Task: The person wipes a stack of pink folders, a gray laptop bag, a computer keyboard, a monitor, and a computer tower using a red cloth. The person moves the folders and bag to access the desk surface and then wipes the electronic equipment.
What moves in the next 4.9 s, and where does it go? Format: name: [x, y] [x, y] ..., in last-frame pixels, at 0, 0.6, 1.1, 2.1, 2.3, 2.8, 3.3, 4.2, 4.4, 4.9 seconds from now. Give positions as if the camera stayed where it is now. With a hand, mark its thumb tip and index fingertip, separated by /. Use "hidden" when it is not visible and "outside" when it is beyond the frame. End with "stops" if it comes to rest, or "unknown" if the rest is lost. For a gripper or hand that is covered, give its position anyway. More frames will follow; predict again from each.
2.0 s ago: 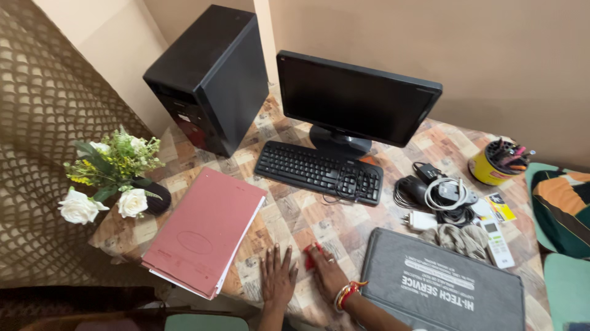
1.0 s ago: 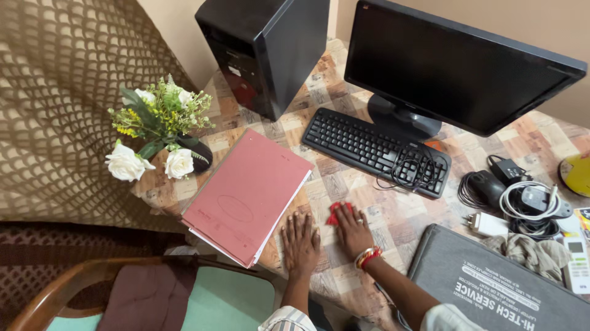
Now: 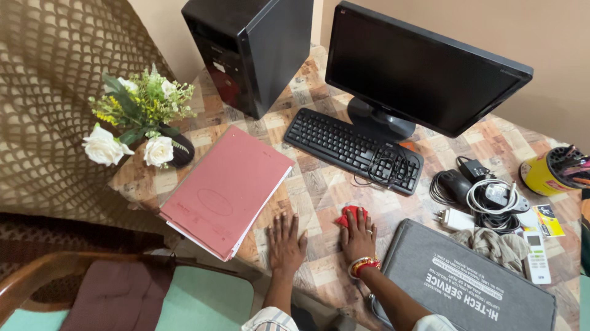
red cloth: [351, 217] [360, 220] [388, 208] [303, 214] [293, 211] [279, 205] [238, 193] [245, 191] [245, 200] [265, 187]
left hand: [305, 234]/[294, 214] [321, 242]/[306, 220] [323, 242]/[311, 221] [284, 221]/[279, 199] [260, 214]/[254, 194] [242, 203]/[237, 187] [233, 211]/[227, 191] [233, 208]/[225, 190] [233, 208]/[226, 191] [245, 208]/[241, 191]
right hand: [345, 229]/[350, 210] [352, 230]/[356, 211] [376, 210]/[394, 202] [299, 227]/[301, 209] [293, 222]/[292, 204] [286, 221]/[277, 201] [237, 206]/[235, 189] [243, 207]/[244, 186] [247, 216]/[243, 197] [265, 203]/[263, 183]

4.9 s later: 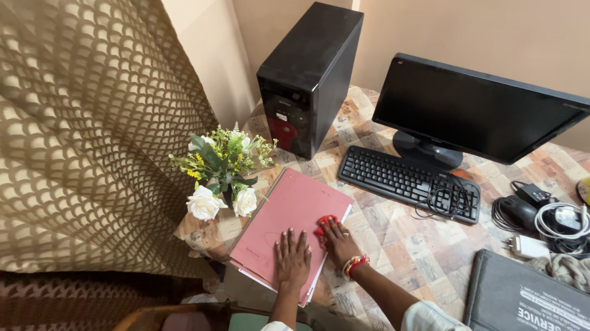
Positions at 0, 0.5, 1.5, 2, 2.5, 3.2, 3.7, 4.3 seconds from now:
red cloth: [325, 225] [338, 242] [408, 255] [400, 262] [413, 266] [411, 272] [462, 257] [441, 255]
left hand: [309, 249]/[302, 231] [311, 253]/[303, 235] [366, 275]/[361, 252] [384, 281]/[378, 257] [386, 280]/[379, 257] [393, 286]/[382, 262] [413, 288]/[402, 265] [409, 280]/[399, 257]
right hand: [327, 241]/[323, 222] [343, 261]/[336, 236] [403, 267]/[409, 250] [396, 277]/[401, 256] [409, 281]/[414, 261] [409, 290]/[412, 268] [462, 277]/[462, 253] [443, 274]/[439, 248]

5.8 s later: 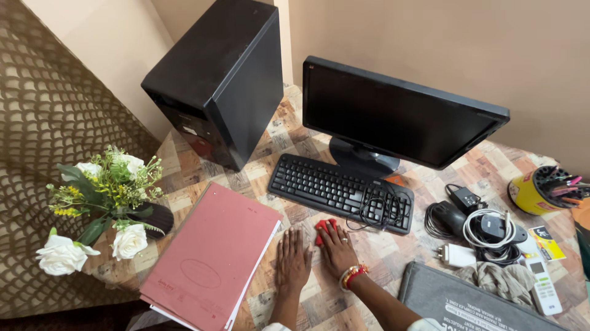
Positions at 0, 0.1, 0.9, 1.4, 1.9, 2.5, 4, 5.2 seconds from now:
red cloth: [324, 230] [320, 228] [334, 261] [340, 284] [346, 296] [435, 282] [476, 316] outside
left hand: [310, 249]/[298, 229] [310, 248]/[296, 228] [310, 263]/[299, 244] [322, 290]/[307, 268] [337, 307]/[327, 283] [400, 311]/[392, 283] outside/[452, 304] [445, 329]/[437, 296]
right hand: [322, 245]/[321, 227] [318, 244]/[317, 225] [335, 280]/[330, 258] [342, 308]/[336, 285] [354, 323]/[342, 298] [431, 301]/[430, 280] [468, 329]/[466, 307] outside

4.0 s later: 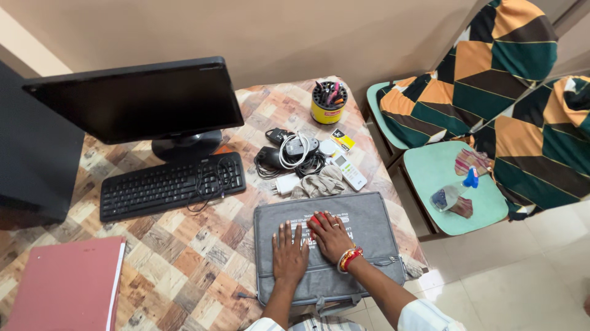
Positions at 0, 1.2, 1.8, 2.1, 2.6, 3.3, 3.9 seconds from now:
red cloth: [318, 222] [331, 247] [336, 242] [353, 225] [354, 224] [360, 219] [359, 218]
left hand: [307, 243]/[298, 224] [303, 246]/[292, 225] [303, 247]/[292, 226] [316, 244]/[308, 224] [345, 235]/[336, 217] [352, 231]/[340, 213] [354, 231]/[344, 214]
right hand: [315, 236]/[310, 221] [325, 258]/[326, 242] [330, 254]/[333, 236] [350, 235]/[349, 218] [352, 237]/[348, 219] [360, 232]/[352, 217] [360, 232]/[352, 214]

